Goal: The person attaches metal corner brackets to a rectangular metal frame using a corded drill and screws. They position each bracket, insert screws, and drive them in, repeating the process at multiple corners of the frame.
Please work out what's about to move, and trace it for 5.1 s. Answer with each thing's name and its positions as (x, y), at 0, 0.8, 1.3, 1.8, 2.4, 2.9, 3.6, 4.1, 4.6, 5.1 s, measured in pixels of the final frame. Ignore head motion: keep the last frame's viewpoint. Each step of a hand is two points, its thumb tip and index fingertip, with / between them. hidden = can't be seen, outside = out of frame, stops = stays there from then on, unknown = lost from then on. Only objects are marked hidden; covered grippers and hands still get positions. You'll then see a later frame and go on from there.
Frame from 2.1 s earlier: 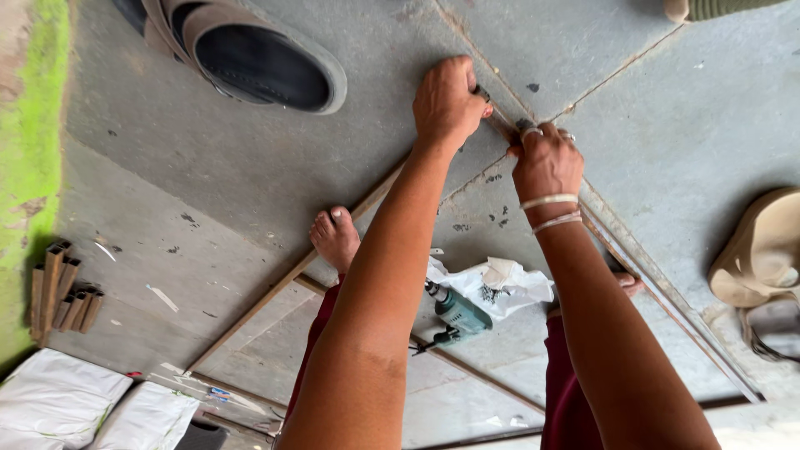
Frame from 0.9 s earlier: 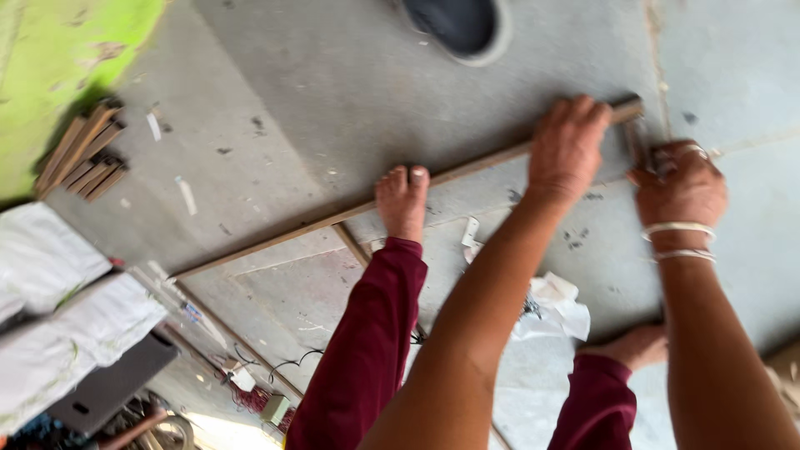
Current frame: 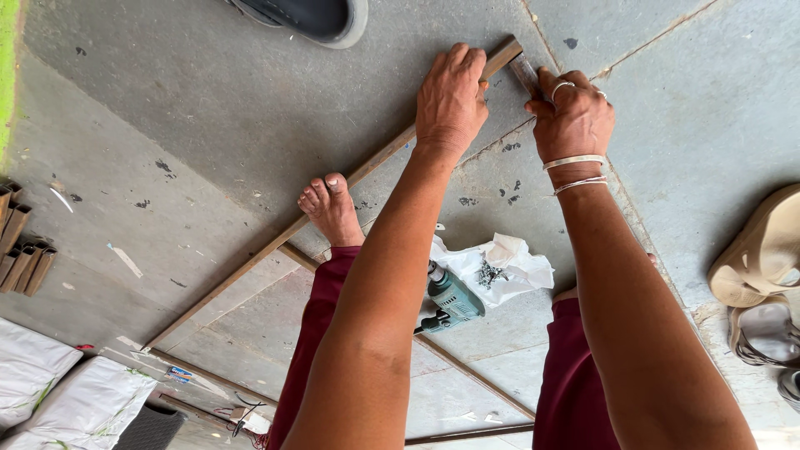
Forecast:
silver L-shaped corner bracket: (411, 212) (411, 212) (411, 212) (411, 212) (416, 208) (497, 159) (513, 55) stops
rusty orange and silver metal tube: (526, 75) (534, 77) (534, 69) (617, 220) stops
left hand: (480, 82)/(476, 63) (484, 85)/(479, 60) (483, 86)/(478, 63) (431, 228)/(424, 227) (422, 211)/(416, 213) (478, 157)/(476, 156) (483, 84)/(477, 65) (487, 86)/(473, 72) (490, 82)/(481, 67) (486, 85)/(484, 69)
right hand: (527, 100)/(538, 76) (511, 96)/(532, 51) (514, 78)/(521, 46) (489, 299)/(480, 292) (478, 235)/(473, 223) (501, 183)/(505, 164) (524, 80)/(534, 63) stops

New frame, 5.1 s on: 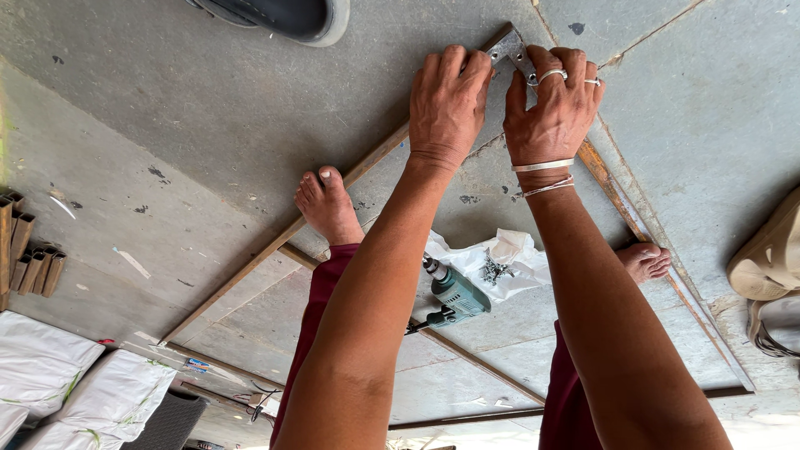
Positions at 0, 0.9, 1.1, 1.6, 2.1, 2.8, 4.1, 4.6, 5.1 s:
teal corded drill: (460, 294) (460, 294) (460, 294) (460, 294) (460, 294) (460, 294) (481, 326) (625, 323) (632, 313)
left hand: (484, 77)/(481, 60) (487, 73)/(478, 57) (485, 73)/(480, 55) (489, 71)/(475, 53) (490, 73)/(477, 57) (470, 156)/(451, 159) (448, 234)/(434, 257) (473, 267)/(472, 268) (500, 260)/(485, 254)
right hand: (522, 77)/(531, 50) (516, 68)/(525, 31) (514, 65)/(524, 30) (515, 66)/(527, 34) (522, 82)/(540, 45) (540, 263)/(536, 260) (455, 374)/(459, 347) (598, 391)/(590, 333) (609, 374)/(610, 327)

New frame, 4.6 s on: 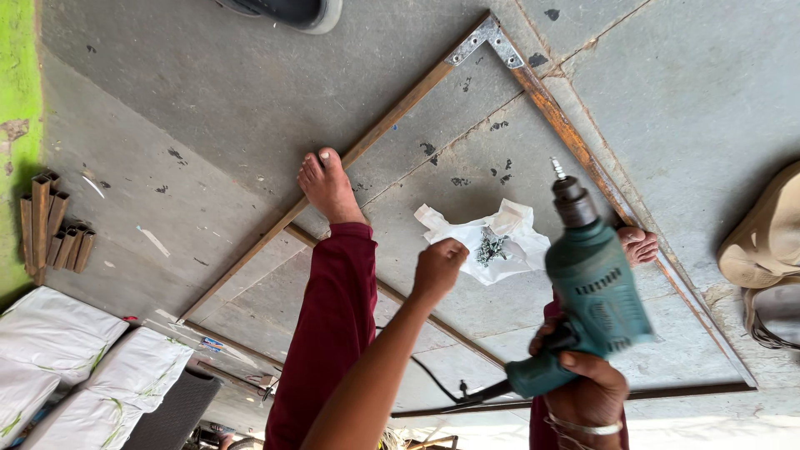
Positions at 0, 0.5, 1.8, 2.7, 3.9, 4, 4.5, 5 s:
teal corded drill: (595, 294) (613, 287) (580, 288) (554, 270) (554, 198) (554, 194) (569, 200) (566, 192)
small metal screw: hidden hidden (473, 221) (452, 176) (494, 61) (495, 59) (512, 61) (512, 56)
left hand: (466, 248)/(466, 251) (495, 246)/(481, 239) (465, 217)/(466, 214) (451, 170)/(457, 170) (468, 36)/(452, 25) (473, 35)/(458, 30) (479, 57)/(469, 30) (480, 56)/(466, 32)
right hand: (567, 357)/(566, 307) (583, 345)/(589, 303) (566, 351)/(581, 307) (542, 334)/(550, 303) (532, 258)/(592, 201) (533, 255)/(593, 199) (538, 255)/(602, 208) (540, 247)/(603, 198)

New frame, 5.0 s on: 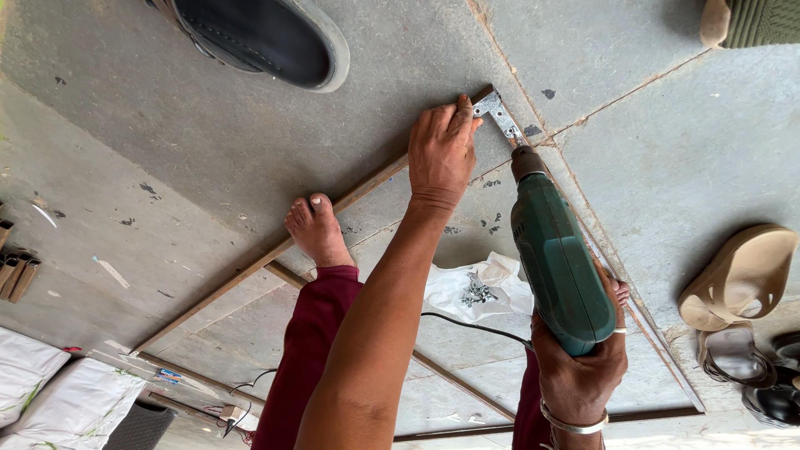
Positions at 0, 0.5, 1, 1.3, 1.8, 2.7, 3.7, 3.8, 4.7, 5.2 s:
teal corded drill: (560, 260) (544, 247) (543, 242) (538, 240) (510, 233) (511, 225) (517, 224) (517, 224) (512, 226) (510, 226)
silver L-shaped corner bracket: (494, 105) (494, 107) (494, 107) (494, 107) (493, 114) (492, 120) stops
small metal screw: (514, 132) (503, 125) (501, 119) (499, 119) (495, 114) (496, 102) (502, 104) stops
right hand: (538, 315)/(597, 273) (529, 305)/(586, 256) (527, 301)/(584, 248) (529, 303)/(583, 245) (510, 306)/(555, 229) (512, 297)/(555, 219) (524, 292)/(562, 214) (522, 294)/(562, 216) (517, 294)/(559, 218) (509, 294)/(556, 220)

